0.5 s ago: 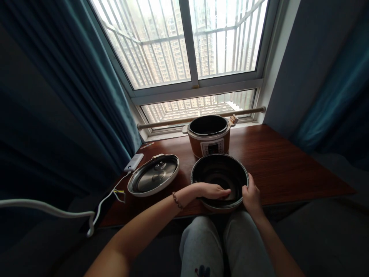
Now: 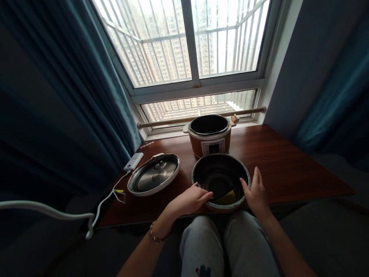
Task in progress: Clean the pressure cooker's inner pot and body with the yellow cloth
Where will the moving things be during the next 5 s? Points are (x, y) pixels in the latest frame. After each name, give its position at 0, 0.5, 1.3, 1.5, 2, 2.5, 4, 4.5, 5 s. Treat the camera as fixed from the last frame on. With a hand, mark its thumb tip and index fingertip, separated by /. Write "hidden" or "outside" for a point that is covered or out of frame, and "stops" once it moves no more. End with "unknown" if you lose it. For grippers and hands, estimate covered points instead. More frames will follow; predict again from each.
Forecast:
yellow cloth with black trim: (224, 199) (205, 191) (231, 172) (222, 168) (222, 182) (222, 200) (214, 179) (219, 187) (227, 199)
left hand: (213, 194)/(206, 207) (195, 178)/(194, 170) (196, 183)/(194, 174) (196, 184)/(195, 174) (195, 183)/(195, 174) (195, 183)/(195, 175) (221, 178)/(220, 174) unknown
right hand: (243, 178)/(254, 167) (209, 198)/(206, 202) (230, 176)/(230, 177) (219, 170)/(218, 173) unknown

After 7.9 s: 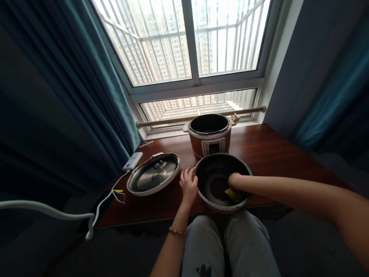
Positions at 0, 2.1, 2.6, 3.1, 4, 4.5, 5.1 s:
gold inner pot with black interior: (223, 182) (221, 181) (217, 182) (234, 179) (228, 179) (228, 182) (225, 184)
yellow cloth with black trim: hidden hidden (248, 214) (246, 204) (241, 185) (242, 183) (245, 185)
left hand: (195, 177)/(195, 169) (249, 197)/(255, 196) (228, 193)/(235, 188) (230, 192)/(233, 185) (221, 196)/(225, 191) (223, 202)/(226, 198) (220, 218)/(223, 208)

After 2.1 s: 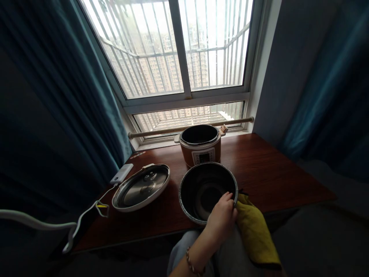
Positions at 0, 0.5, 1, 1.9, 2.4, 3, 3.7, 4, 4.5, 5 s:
gold inner pot with black interior: (208, 193) (202, 194) (219, 190) (214, 191) (214, 193) (213, 195) (214, 199) (213, 200) (214, 200) (213, 203)
yellow cloth with black trim: hidden (235, 227) (231, 217) (225, 196) (227, 194) (229, 197) (227, 203) (227, 205) (213, 205) (229, 204)
left hand: (235, 209)/(241, 207) (212, 205)/(219, 200) (215, 204)/(218, 197) (207, 209)/(211, 203) (208, 215)/(212, 211) (207, 233)/(210, 222) (206, 240)/(209, 228) (205, 245)/(203, 220) (203, 235)/(206, 221) (205, 243)/(208, 230)

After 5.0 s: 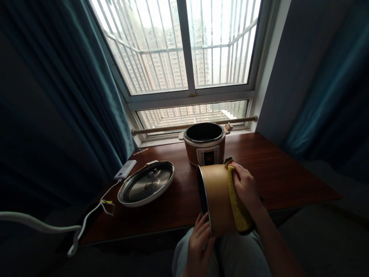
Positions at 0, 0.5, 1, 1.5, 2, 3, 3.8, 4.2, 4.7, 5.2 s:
gold inner pot with black interior: (221, 199) (224, 199) (222, 205) (220, 201) (222, 198) (205, 194) (211, 190) (211, 188) (210, 188) (209, 184)
yellow cloth with black trim: (238, 200) (221, 202) (242, 200) (222, 181) (220, 178) (204, 169) (211, 163) (239, 162) (219, 172) (194, 184)
left hand: (213, 238)/(217, 225) (216, 249)/(220, 235) (230, 262)/(231, 245) (256, 250)/(257, 236) (199, 226)/(194, 224) (228, 228)/(232, 232) (234, 220)/(236, 221) (232, 218)/(234, 219) (231, 217)/(234, 220) (210, 234)/(216, 241)
right hand: (234, 172)/(228, 165) (205, 182)/(196, 175) (241, 170)/(234, 164) (231, 191)/(221, 175) (226, 178)/(218, 172) (213, 167)/(208, 168) (218, 162)/(214, 161) (245, 162)/(245, 158) unknown

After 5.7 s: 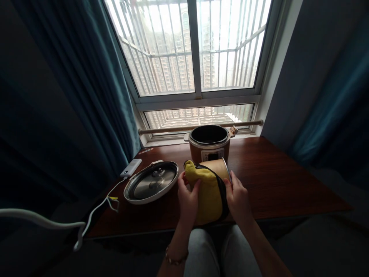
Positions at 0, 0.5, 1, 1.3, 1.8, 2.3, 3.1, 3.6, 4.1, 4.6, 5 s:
gold inner pot with black interior: (212, 189) (212, 187) (211, 188) (212, 188) (213, 187) (215, 185) (217, 194) (217, 191) stops
yellow cloth with black trim: (206, 194) (205, 189) (210, 187) (208, 188) (212, 193) (207, 199) (207, 207) (216, 194) (209, 204) (211, 208) (219, 199)
left hand: (198, 179)/(188, 171) (208, 170)/(206, 158) (225, 182)/(225, 167) (213, 176)/(213, 165) (224, 203)/(222, 186) (203, 195)/(193, 182) (206, 210)/(194, 195) (224, 204)/(219, 186) (200, 196)/(193, 185) (204, 208)/(193, 195) (227, 213)/(222, 195)
right hand: (226, 180)/(228, 170) (230, 181)/(223, 175) (228, 179)/(223, 173) (228, 178)/(222, 174) (228, 174)/(220, 171) (227, 180)/(224, 171) (234, 206)/(228, 195) (233, 187)/(226, 182) (234, 194)/(229, 186) (240, 204)/(232, 198) (238, 194)/(230, 191)

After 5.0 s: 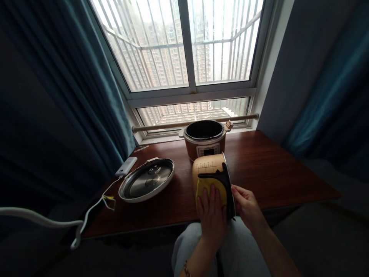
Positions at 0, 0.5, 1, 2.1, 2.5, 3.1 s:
yellow cloth with black trim: (213, 194) (207, 206) (208, 212) (205, 190) (202, 202) (197, 196)
left hand: (221, 207)/(216, 190) (193, 194)/(191, 185) (195, 205)/(193, 196) (209, 194)/(204, 178) (189, 188)/(188, 179) (200, 202)/(189, 188)
right hand: (231, 188)/(223, 186) (231, 189)/(223, 183) (232, 199)/(225, 194) (225, 181)/(219, 181) (225, 184)/(219, 179) (227, 193)/(222, 195)

